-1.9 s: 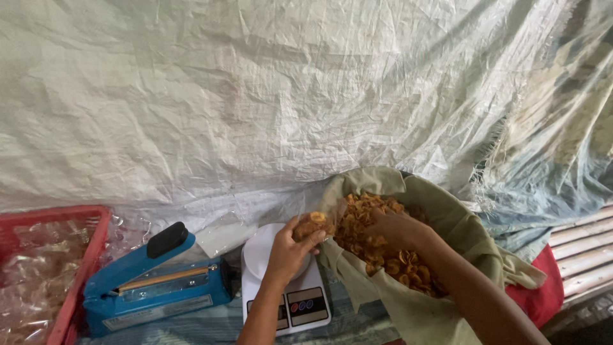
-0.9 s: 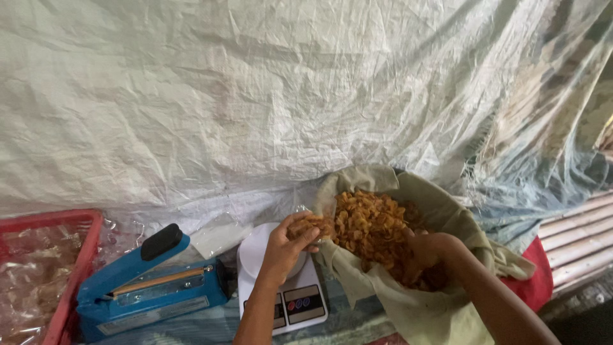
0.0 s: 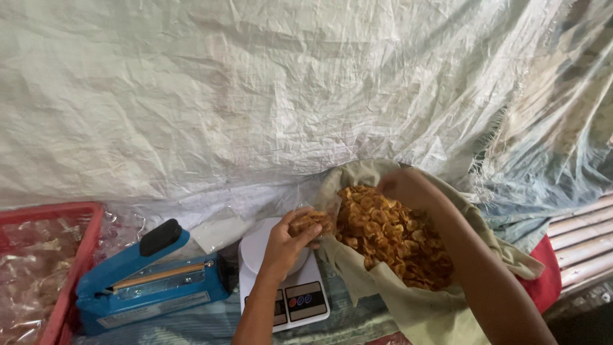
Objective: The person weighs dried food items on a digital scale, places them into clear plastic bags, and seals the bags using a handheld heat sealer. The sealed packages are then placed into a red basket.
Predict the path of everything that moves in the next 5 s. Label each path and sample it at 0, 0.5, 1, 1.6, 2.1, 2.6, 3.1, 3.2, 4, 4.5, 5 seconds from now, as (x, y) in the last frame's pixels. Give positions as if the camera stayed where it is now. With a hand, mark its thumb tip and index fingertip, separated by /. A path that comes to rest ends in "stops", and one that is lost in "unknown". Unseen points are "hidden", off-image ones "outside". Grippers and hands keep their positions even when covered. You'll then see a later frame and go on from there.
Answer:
clear plastic bag of dried chips: (311, 221) (314, 224) (318, 222) (316, 221) (314, 222) (317, 220) (326, 219) (322, 219) (277, 219) (277, 247) (278, 249)
golden dried chip: hidden (387, 199) (321, 200) hidden hidden hidden hidden hidden hidden hidden hidden
golden dried chip: hidden hidden hidden hidden (384, 199) (322, 190) hidden hidden hidden hidden hidden
left hand: (318, 227)/(313, 210) (321, 229)/(316, 212) (323, 233)/(316, 213) (319, 225)/(313, 211) (321, 227)/(317, 214) (322, 229)/(318, 212) (324, 232)/(317, 210) (328, 241)/(315, 214) (223, 206)/(218, 194) (230, 204)/(230, 194) (238, 202)/(239, 193)
right hand: (380, 195)/(379, 193) (378, 211)/(379, 212) (329, 203)/(333, 196) (377, 208)/(375, 202) (380, 194)/(383, 193) (330, 186)/(330, 183) (338, 202)/(340, 201) (334, 198)/(338, 198) (284, 211)/(294, 213) (314, 263)/(299, 262) (308, 205)/(306, 197)

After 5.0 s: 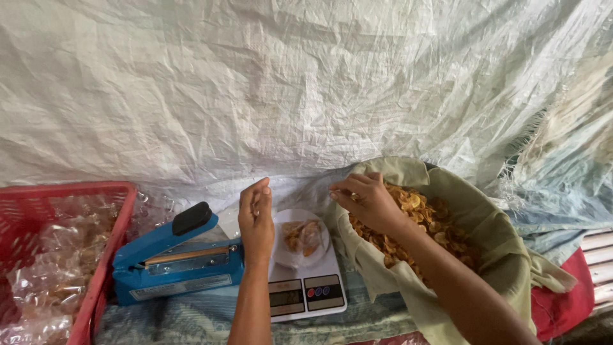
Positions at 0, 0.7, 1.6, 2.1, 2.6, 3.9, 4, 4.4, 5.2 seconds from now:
left hand: (266, 190)/(267, 181) (274, 193)/(273, 185) (283, 197)/(283, 187) (307, 267)/(296, 238) (302, 253)/(295, 248) (306, 209)/(293, 201) (302, 210)/(300, 203) (306, 264)/(314, 267) (300, 218)/(292, 217)
right hand: (334, 197)/(332, 190) (422, 210)/(421, 209) (418, 200)/(418, 202) (372, 224)/(372, 218) (316, 263)/(308, 246) (385, 203)/(380, 198) (375, 223)/(360, 230) (335, 253)/(329, 250) (326, 210)/(327, 206)

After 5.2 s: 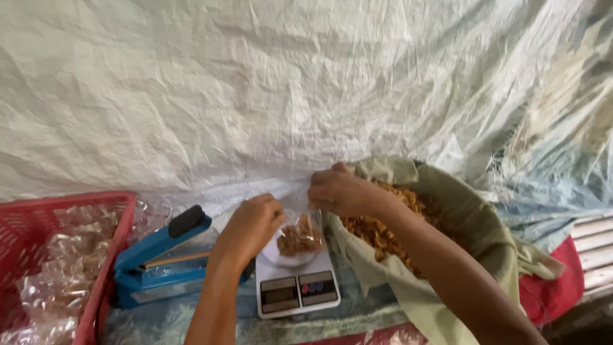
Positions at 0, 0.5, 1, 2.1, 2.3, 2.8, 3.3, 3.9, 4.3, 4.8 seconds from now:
clear plastic bag of dried chips: (299, 233) (298, 218) (289, 203) (291, 216) (292, 220) (295, 223) (297, 229) (302, 234) (297, 234) (292, 233)
left hand: (286, 219)/(280, 219) (284, 221)/(275, 220) (284, 207)/(258, 180) (285, 218)/(282, 206) (287, 218)/(283, 209) (281, 216)/(288, 216) (276, 213)/(280, 208) (289, 192)/(290, 188) (291, 199)/(289, 186) (276, 217)/(263, 194)
right hand: (310, 211)/(312, 208) (315, 205)/(311, 201) (307, 188)/(302, 167) (296, 206)/(294, 206) (297, 206)/(294, 205) (301, 204)/(302, 204) (300, 201)/(297, 199) (313, 195)/(274, 220) (300, 206)/(276, 228) (292, 211)/(274, 215)

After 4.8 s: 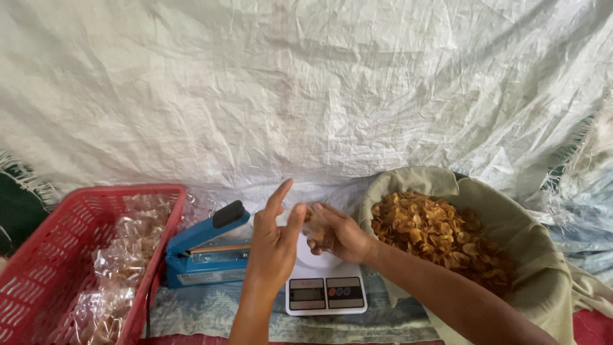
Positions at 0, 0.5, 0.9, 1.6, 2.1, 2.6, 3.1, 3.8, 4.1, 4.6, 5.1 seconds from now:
clear plastic bag of dried chips: (317, 226) (311, 227) (319, 211) (314, 206) (319, 211) (322, 210) (321, 213) (318, 216) (317, 216) (320, 211) (319, 211)
left hand: (300, 209)/(291, 188) (291, 215)/(289, 199) (300, 197)/(259, 176) (289, 187)/(297, 187) (302, 196)/(303, 193) (302, 201)/(310, 198) (293, 201)/(303, 195) (295, 199)/(300, 201) (286, 200)/(293, 205) (315, 210)/(315, 205) (301, 202)/(303, 198)
right hand: (318, 206)/(302, 209) (321, 201)/(308, 206) (332, 195)/(316, 194) (335, 190)/(330, 190) (330, 197)/(326, 196) (335, 188)/(326, 190) (334, 193)/(331, 196) (331, 203)/(322, 191) (329, 199)/(324, 202) (331, 195)/(326, 192) (334, 191)/(331, 194)

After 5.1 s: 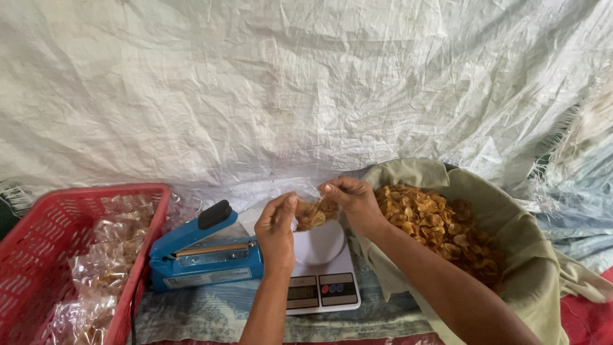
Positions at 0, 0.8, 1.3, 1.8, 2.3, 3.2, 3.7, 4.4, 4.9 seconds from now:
clear plastic bag of dried chips: (311, 209) (319, 222) (296, 229) (250, 232) (207, 244) (199, 245) (198, 249) (196, 255) (197, 255)
blue heat sealer: (206, 250) (206, 250) (206, 250) (206, 250) (206, 250) (206, 250) (184, 250) (190, 254) (191, 255)
left hand: (292, 201)/(293, 197) (313, 221)/(322, 208) (289, 214)/(279, 192) (254, 239)/(222, 230) (219, 251)/(175, 249) (215, 254)/(170, 254) stops
right hand: (326, 188)/(323, 191) (326, 190)/(319, 194) (302, 195)/(287, 216) (240, 214)/(238, 216) (211, 220)/(205, 219) (198, 191)/(198, 193) (157, 222)/(145, 211) (195, 233)/(180, 226) (201, 237)/(187, 230)

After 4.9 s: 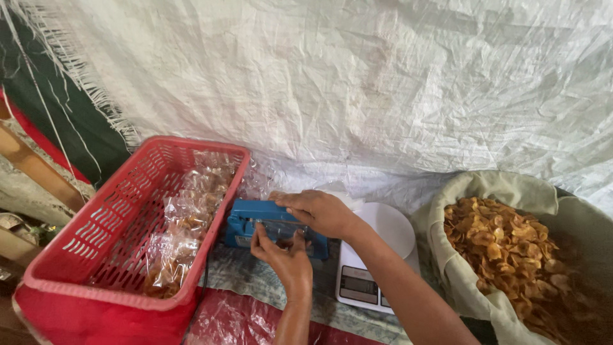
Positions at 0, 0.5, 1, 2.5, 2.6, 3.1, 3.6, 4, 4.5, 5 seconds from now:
right hand: (290, 213)/(278, 203) (290, 213)/(278, 204) (289, 213)/(278, 205) (290, 214)/(278, 205) (290, 216)/(278, 206) (289, 213)/(277, 205) (281, 205)/(272, 200) (281, 205)/(273, 201) (287, 208)/(278, 201) (290, 211)/(279, 201)

